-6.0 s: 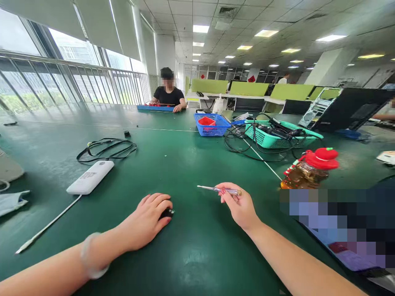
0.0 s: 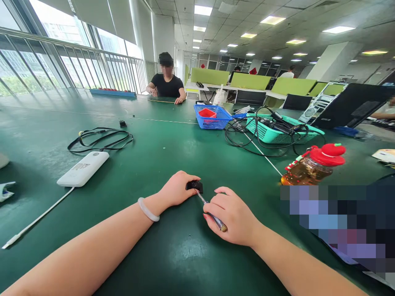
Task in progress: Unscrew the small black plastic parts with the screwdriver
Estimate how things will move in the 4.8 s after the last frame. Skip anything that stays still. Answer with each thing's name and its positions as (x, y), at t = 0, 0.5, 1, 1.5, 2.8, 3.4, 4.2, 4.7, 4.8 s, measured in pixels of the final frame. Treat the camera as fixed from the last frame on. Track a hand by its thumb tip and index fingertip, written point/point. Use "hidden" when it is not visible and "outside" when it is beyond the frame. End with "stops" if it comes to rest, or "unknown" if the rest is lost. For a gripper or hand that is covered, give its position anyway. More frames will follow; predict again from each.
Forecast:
clear-handled screwdriver: (212, 211) (210, 214) (209, 215) (209, 211) (209, 208) (210, 208) (211, 209) (212, 206) (215, 203)
right hand: (208, 213)/(207, 217) (206, 217)/(206, 220) (203, 220)/(208, 223) (209, 216)/(208, 220) (209, 212)/(207, 217) (209, 211)/(208, 217) (210, 212)/(209, 217) (210, 209)/(208, 214) (211, 205)/(208, 210)

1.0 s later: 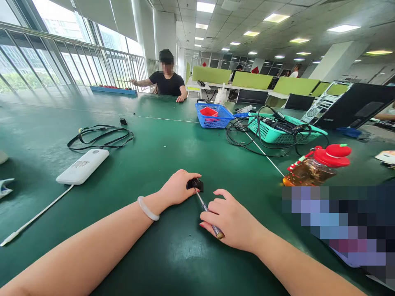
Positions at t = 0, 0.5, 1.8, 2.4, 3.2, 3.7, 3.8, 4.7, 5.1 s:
clear-handled screwdriver: (209, 215) (209, 210) (210, 207) (211, 208) (212, 208) (213, 205) (216, 203) (225, 186) (224, 185)
right hand: (204, 220)/(208, 223) (209, 215)/(208, 219) (209, 211)/(208, 216) (209, 211)/(209, 216) (211, 211)/(209, 217) (211, 208)/(209, 213) (212, 204)/(209, 210) (223, 181)/(217, 187) (223, 181)/(223, 185)

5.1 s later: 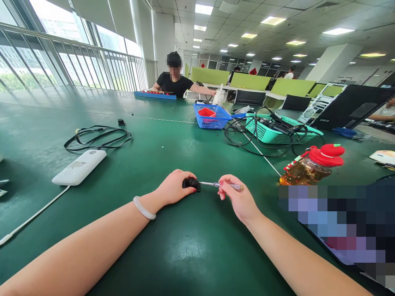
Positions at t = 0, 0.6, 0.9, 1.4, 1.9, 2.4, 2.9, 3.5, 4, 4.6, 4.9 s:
clear-handled screwdriver: (220, 185) (219, 185) (219, 186) (221, 185) (223, 185) (222, 188) (226, 192) (221, 195) stops
small black plastic part: (191, 184) (195, 192) (195, 192) (195, 192) (194, 189) stops
left hand: (195, 189)/(197, 181) (198, 197)/(202, 188) (198, 197)/(202, 188) (197, 196)/(203, 187) (197, 195)/(202, 184) (196, 193)/(202, 184) (196, 192)/(202, 183) stops
right hand: (219, 181)/(220, 185) (219, 179)/(216, 184) (220, 178)/(216, 184) (223, 177)/(220, 183) (226, 176)/(223, 184) (224, 179)/(223, 189) (223, 186)/(221, 193) (217, 191)/(215, 197) stops

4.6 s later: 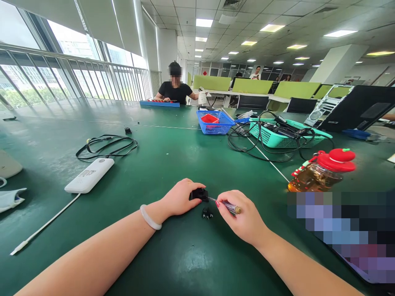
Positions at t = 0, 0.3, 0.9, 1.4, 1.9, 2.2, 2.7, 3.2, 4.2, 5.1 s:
clear-handled screwdriver: (225, 205) (226, 204) (220, 208) (218, 208) (220, 200) (225, 201) (220, 200) (233, 200) (236, 190) (235, 192)
black insert with metal contacts: (207, 214) (207, 214) (207, 214) (207, 214) (207, 214) (207, 214) (207, 214) (207, 214) (209, 203) (204, 202)
left hand: (200, 200)/(206, 188) (200, 200)/(206, 188) (202, 202)/(205, 186) (202, 203)/(206, 187) (203, 201)/(206, 188) (202, 201)/(206, 188) (203, 195)/(209, 185) (189, 185)/(197, 181) (209, 211)/(214, 195) (207, 203)/(207, 202)
right hand: (220, 201)/(219, 207) (221, 201)/(221, 206) (217, 207)/(216, 211) (213, 210)/(211, 211) (217, 197)/(215, 201) (221, 200)/(219, 203) (215, 201)/(213, 199) (231, 188)/(232, 200) (238, 181)/(235, 188) (236, 181)/(236, 189)

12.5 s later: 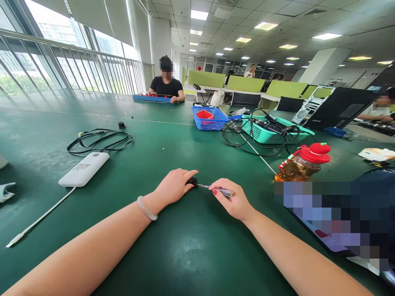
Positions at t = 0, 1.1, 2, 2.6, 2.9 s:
clear-handled screwdriver: (217, 190) (208, 202) stops
right hand: (214, 189)/(211, 191) (205, 205)/(201, 206) stops

